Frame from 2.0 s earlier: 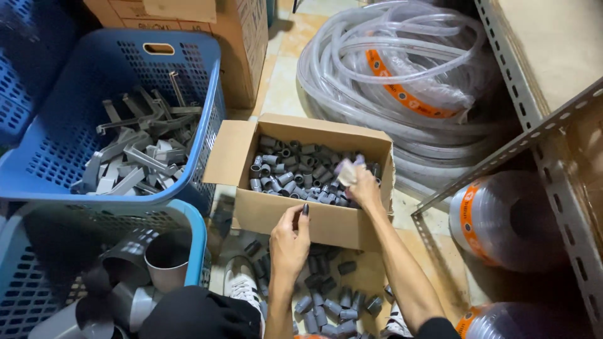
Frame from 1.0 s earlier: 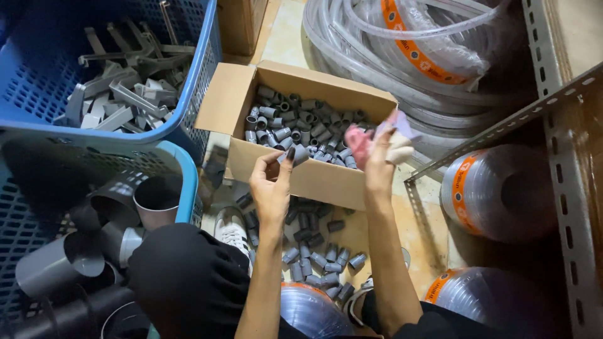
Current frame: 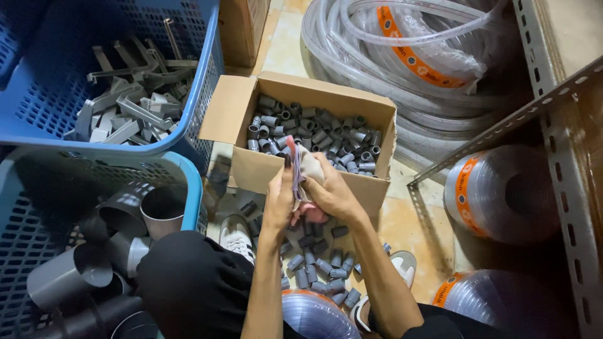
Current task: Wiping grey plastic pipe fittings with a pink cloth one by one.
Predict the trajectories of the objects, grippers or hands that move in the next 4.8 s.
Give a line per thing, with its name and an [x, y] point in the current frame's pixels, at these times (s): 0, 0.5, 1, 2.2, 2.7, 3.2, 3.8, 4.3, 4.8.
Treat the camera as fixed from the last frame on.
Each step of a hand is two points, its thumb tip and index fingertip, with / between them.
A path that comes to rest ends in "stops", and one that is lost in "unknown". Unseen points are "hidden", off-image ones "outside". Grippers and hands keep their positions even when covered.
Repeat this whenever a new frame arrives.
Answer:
pink, cream and lilac cloth: [305, 179] [299, 178] [335, 165] [322, 178] [330, 157] [344, 163] [300, 197] [363, 150] [298, 169]
grey plastic pipe fitting: [294, 175] [290, 168] [318, 169] [299, 165] [311, 177] [318, 171] [282, 185] [278, 173] [278, 173]
left hand: [290, 163]/[307, 178] [303, 174]/[288, 163] [324, 179]/[315, 164] [315, 167]/[298, 163] [302, 169]/[288, 160] [323, 172]/[320, 160] [264, 172]/[283, 184] [256, 163]/[278, 175] [258, 167]/[274, 172]
right hand: [300, 178]/[299, 162] [301, 174]/[297, 164] [336, 161]/[341, 148] [337, 145]/[326, 154] [340, 144]/[324, 151] [336, 151]/[334, 155] [297, 203]/[297, 200] [359, 141]/[383, 138] [290, 188]/[303, 144]

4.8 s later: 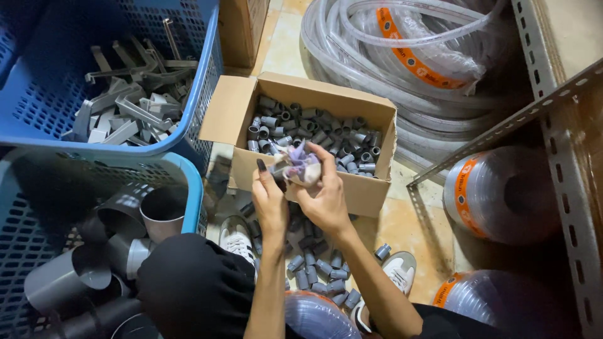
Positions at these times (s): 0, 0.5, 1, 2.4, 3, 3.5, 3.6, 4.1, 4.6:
pink, cream and lilac cloth: [301, 169] [285, 184] [298, 188] [323, 154] [310, 187] [350, 163] [334, 169] [310, 171] [339, 175]
grey plastic pipe fitting: [281, 172] [268, 179] [280, 175] hidden hidden hidden hidden hidden hidden
grey plastic pipe fitting: hidden hidden hidden [321, 147] [294, 166] [293, 176] [301, 178] [292, 178] [323, 185]
left hand: [261, 167]/[276, 172] [251, 171]/[265, 180] [276, 170]/[280, 165] [304, 181]/[297, 189] [281, 173]/[279, 166] [284, 171]/[290, 169] [292, 175]/[301, 174] [302, 179]/[286, 154] [323, 186]/[311, 163]
right hand: [293, 187]/[306, 144] [283, 214]/[283, 154] [314, 176]/[304, 170] [320, 151]/[323, 149] [309, 171]/[307, 166] [365, 144]/[352, 142] [363, 142]/[326, 149] [301, 168]/[290, 171] [353, 167]/[332, 172]

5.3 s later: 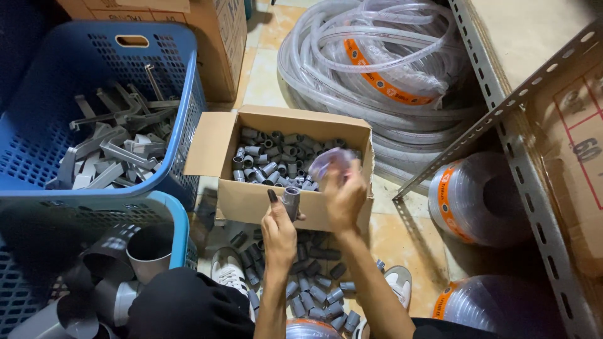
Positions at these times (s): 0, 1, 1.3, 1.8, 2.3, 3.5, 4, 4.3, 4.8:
pink, cream and lilac cloth: [332, 166] [287, 199] [306, 199] [287, 192] [299, 191] [290, 198] [294, 196] [292, 190] [308, 166]
grey plastic pipe fitting: [291, 202] [277, 200] [291, 202] [280, 199] [286, 195] [283, 190] [287, 192] [281, 198] [282, 197]
left hand: [276, 198]/[300, 212] [268, 198]/[283, 193] [279, 194]/[283, 195] [271, 193]/[278, 191] [292, 202]/[284, 176] [289, 200]/[279, 183] [289, 197]/[295, 202] [287, 207]/[290, 194] [277, 202]/[282, 185]
right hand: [331, 167]/[331, 172] [274, 204]/[271, 202] [291, 178]/[292, 190] [313, 171]/[277, 174] [289, 184]/[288, 187] [296, 182]/[282, 179] [295, 186]/[291, 186] [294, 205]/[289, 178] [332, 168]/[318, 162]

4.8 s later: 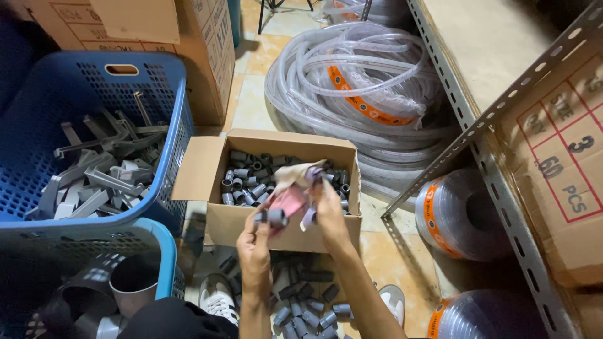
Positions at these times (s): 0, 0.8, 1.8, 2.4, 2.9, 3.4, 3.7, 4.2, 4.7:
pink, cream and lilac cloth: [297, 186] [295, 231] [315, 127] [331, 139] [335, 165] [334, 169] [327, 176] [339, 183] [338, 190]
grey plastic pipe fitting: [271, 218] [283, 212] hidden hidden hidden hidden hidden hidden hidden
grey plastic pipe fitting: hidden hidden hidden [320, 136] [320, 162] [321, 166] [312, 164] [327, 170] [328, 174]
left hand: [267, 223]/[272, 205] [285, 228]/[277, 211] [311, 187]/[250, 161] [318, 142]/[312, 135] [314, 165]/[309, 155] [324, 164]/[316, 165] [319, 166]/[302, 153] [331, 171]/[322, 158] [320, 176]/[324, 168]
right hand: [319, 187]/[307, 182] [292, 210]/[287, 217] [317, 108]/[321, 100] [336, 140]/[333, 135] [333, 167]/[338, 158] [330, 177]/[340, 158] [323, 176]/[322, 169] [355, 168]/[337, 155] [329, 169]/[327, 193]

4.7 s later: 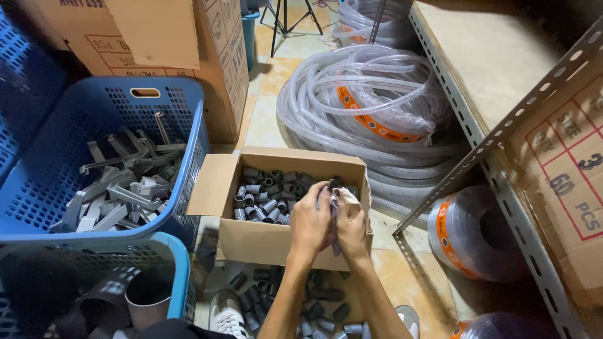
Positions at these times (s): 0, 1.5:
pink, cream and lilac cloth: [343, 207] [299, 225]
left hand: [325, 193]/[329, 185] [289, 208]/[286, 209]
right hand: [333, 187]/[332, 210] [293, 245]/[296, 240]

